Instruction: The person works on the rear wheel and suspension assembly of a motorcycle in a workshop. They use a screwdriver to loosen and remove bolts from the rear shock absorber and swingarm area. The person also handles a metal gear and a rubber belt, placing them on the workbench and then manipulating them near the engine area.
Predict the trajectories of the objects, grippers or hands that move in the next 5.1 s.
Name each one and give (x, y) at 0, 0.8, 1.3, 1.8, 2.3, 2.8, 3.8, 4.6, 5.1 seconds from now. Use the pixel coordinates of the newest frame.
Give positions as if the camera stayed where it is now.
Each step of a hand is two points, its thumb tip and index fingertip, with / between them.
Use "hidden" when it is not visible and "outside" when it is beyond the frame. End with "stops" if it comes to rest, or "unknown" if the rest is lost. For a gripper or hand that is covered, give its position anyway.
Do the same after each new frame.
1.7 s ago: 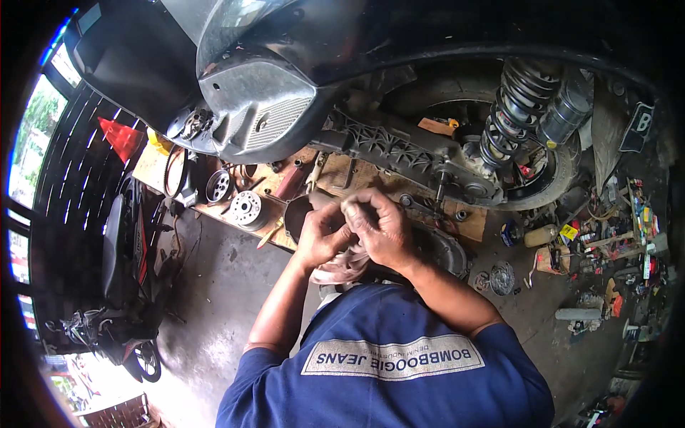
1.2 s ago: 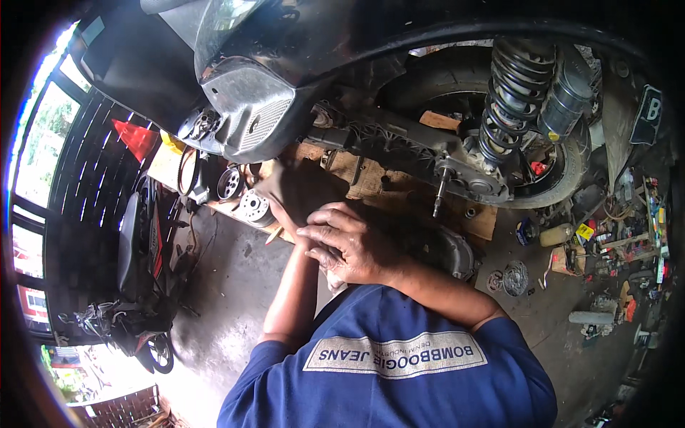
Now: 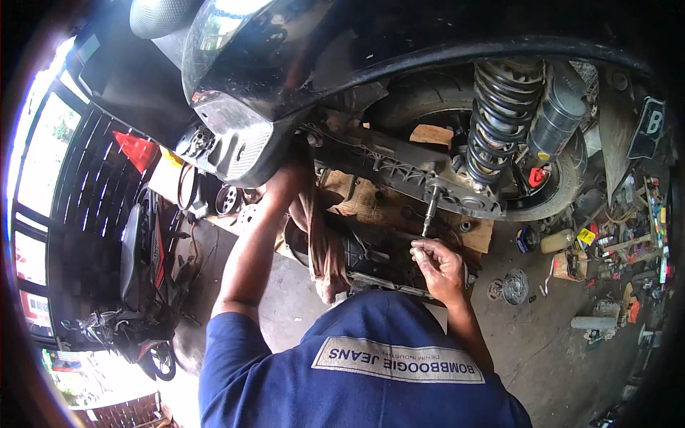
dirty pinkish-brown rag: (321, 238) (336, 226) (363, 224) (344, 223) (339, 220) (379, 226) (397, 205) (365, 253) (356, 261)
left hand: (297, 155)/(291, 147) (336, 180)/(333, 179) (378, 173)/(380, 174) (298, 183)/(301, 179) (307, 175)/(308, 164) (420, 237)/(419, 224) (388, 196)/(396, 188) (439, 204)/(419, 203) (424, 203)/(412, 203)
right hand: (416, 253)/(414, 245) (464, 248)/(463, 240) (441, 247)/(440, 239) (464, 254)/(464, 244) (464, 260)/(463, 250) (450, 262)/(449, 254) (453, 265)/(452, 256) (559, 170)/(576, 152) (540, 135)/(546, 102)

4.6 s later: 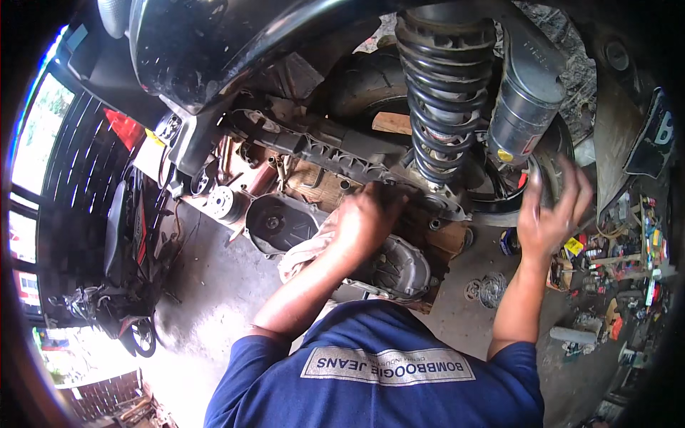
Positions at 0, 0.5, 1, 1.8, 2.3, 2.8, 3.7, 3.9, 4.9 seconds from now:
dirty pinkish-brown rag: (316, 244) (312, 251) (316, 248) (316, 249) (311, 256) (346, 238) (335, 248) stops
scooter rear wheel: (455, 144) (454, 144) (452, 129) (460, 141) stops
left hand: (399, 199)/(379, 196) (388, 197)/(376, 195) (394, 206)/(391, 194) (398, 203)/(393, 192) (380, 181)/(394, 197) (373, 188)/(390, 200) (366, 208)/(383, 221) (367, 214)/(380, 220) (361, 224)/(380, 222)
right hand: (538, 176)/(561, 157) (517, 133)/(529, 94) (481, 247)/(488, 240) (540, 177)/(566, 153) (520, 236)/(522, 226) (541, 188)/(565, 171) (513, 136)/(545, 93) (535, 186)/(565, 177) (528, 203)/(552, 199)

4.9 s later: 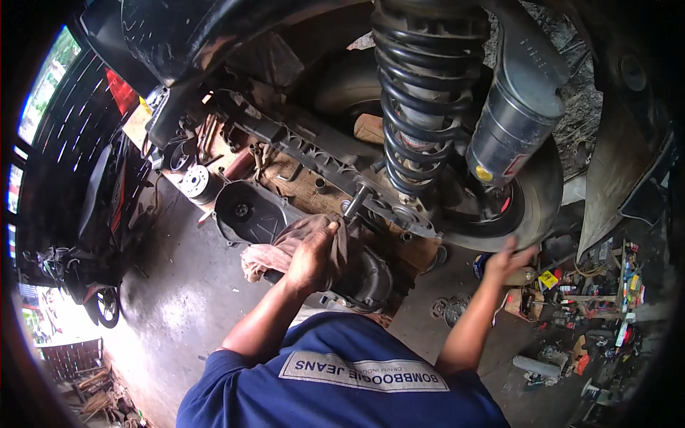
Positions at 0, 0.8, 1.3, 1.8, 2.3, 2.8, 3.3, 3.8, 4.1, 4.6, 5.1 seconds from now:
dirty pinkish-brown rag: (300, 242) (312, 246) (280, 245) (275, 246) (270, 249) (271, 253) (274, 251) (282, 246) (289, 248) stops
scooter rear wheel: (444, 155) (443, 151) (445, 158) (449, 165) (446, 157) (453, 162) (458, 160) (452, 159) (454, 159) (447, 156) (447, 157)
left hand: (328, 225)/(348, 227) (304, 221)/(321, 223) (370, 197)/(351, 198) (365, 200)/(354, 195) (363, 189)/(369, 201) (357, 185)/(373, 198) (352, 191)/(367, 204) (345, 199)/(360, 212) (341, 204)/(357, 216) (336, 215)/(348, 229) (334, 223)/(342, 231)
right hand: (507, 230)/(533, 230) (500, 254)/(505, 247) (553, 245)/(556, 235) (525, 170)/(562, 144) (501, 236)/(514, 232) (550, 226)/(559, 196) (527, 205)/(558, 186) (536, 231)/(549, 211) (525, 179)/(560, 162) (490, 249)/(510, 245) (488, 237)/(509, 239)

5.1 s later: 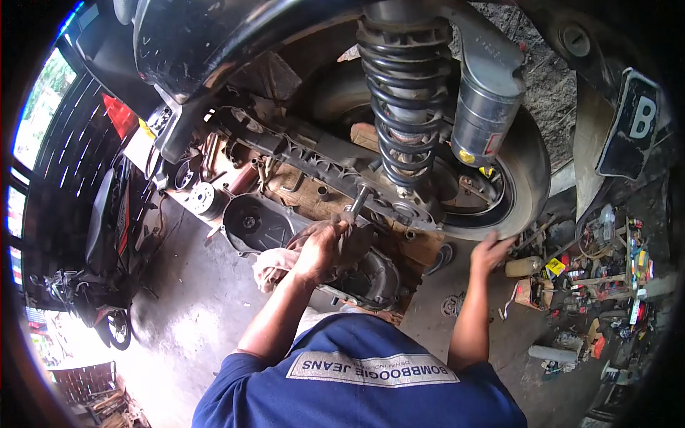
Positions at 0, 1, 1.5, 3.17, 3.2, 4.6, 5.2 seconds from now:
dirty pinkish-brown rag: (300, 251) (297, 253) (224, 265) (240, 204) (250, 204) (231, 212) (231, 212)
scooter rear wheel: (439, 152) (251, 148) stops
left hand: (339, 226)/(348, 233) (335, 238)/(353, 237) (190, 248)/(202, 234) (237, 233)/(233, 191) (247, 234)/(246, 191) (186, 207)/(183, 205) (173, 114)/(172, 99)
right hand: (488, 227)/(509, 227) (446, 306)/(459, 300) (252, 276)/(256, 251) (294, 265)/(292, 259) (297, 261)/(296, 255) (236, 220)/(239, 216) (231, 223)/(233, 213)

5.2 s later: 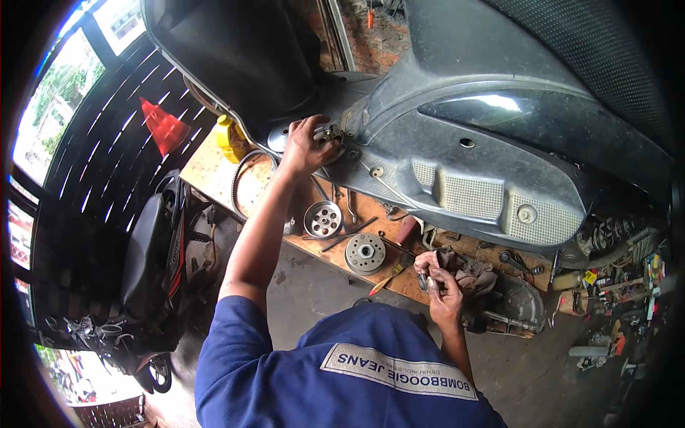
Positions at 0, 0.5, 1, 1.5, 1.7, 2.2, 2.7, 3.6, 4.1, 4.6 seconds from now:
finned metal variator pulley: (327, 142) (327, 142) (327, 142) (327, 142) (325, 145) (324, 144) (305, 140) (359, 268) (364, 280) (379, 284)
cylindrical metal bushing: (330, 133) (322, 132) (386, 261) (401, 262) (410, 265) (416, 266) (425, 272) (398, 278) (380, 282) (392, 290)
left hand: (332, 143)/(324, 120) (334, 136)/(325, 116) (387, 270)/(390, 241) (309, 150)/(294, 154) (321, 141)/(299, 157) (325, 138)/(315, 145) (304, 147)/(301, 141) (341, 269)/(355, 249) (341, 275)/(367, 269) (364, 284)/(385, 281)
right hand: (431, 281)/(434, 271) (428, 282)/(428, 273) (398, 264)/(389, 261) (397, 269)/(390, 266) (407, 273)/(401, 269) (413, 273)/(408, 270) (421, 278)/(418, 274) (396, 287)/(396, 275) (386, 294)/(390, 278) (400, 303)/(405, 286)

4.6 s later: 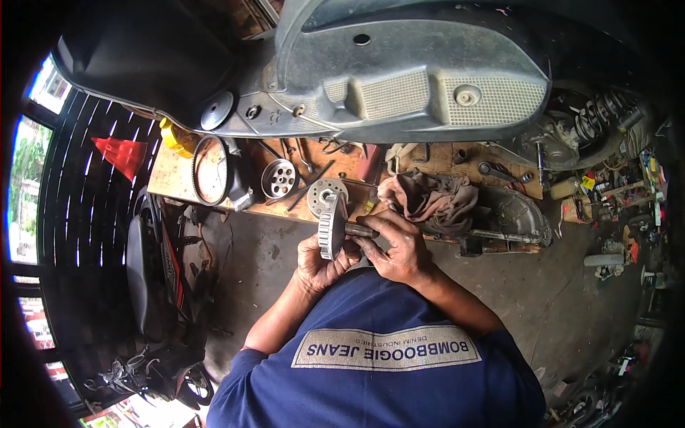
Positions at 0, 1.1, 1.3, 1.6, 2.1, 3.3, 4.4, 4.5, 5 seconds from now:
finned metal variator pulley: (332, 226) (451, 216) (449, 213) (450, 218) (465, 212) (437, 155) (433, 139) (433, 141) (432, 134)
cylindrical metal bushing: (360, 230) (461, 222) (459, 220) (459, 223) (459, 228) hidden hidden hidden hidden
left hand: (321, 231)/(345, 221) (429, 220)/(441, 197) (425, 220)/(439, 199) (425, 214)/(441, 201) (437, 198)/(448, 206) (415, 169)/(416, 148) (397, 124)/(402, 121) stops
right hand: (363, 241)/(362, 221) (460, 217)/(454, 214) (459, 218)/(455, 206) (475, 214)/(464, 186) (464, 239)/(469, 200) (423, 172)/(432, 142) (410, 142)/(415, 114) stops

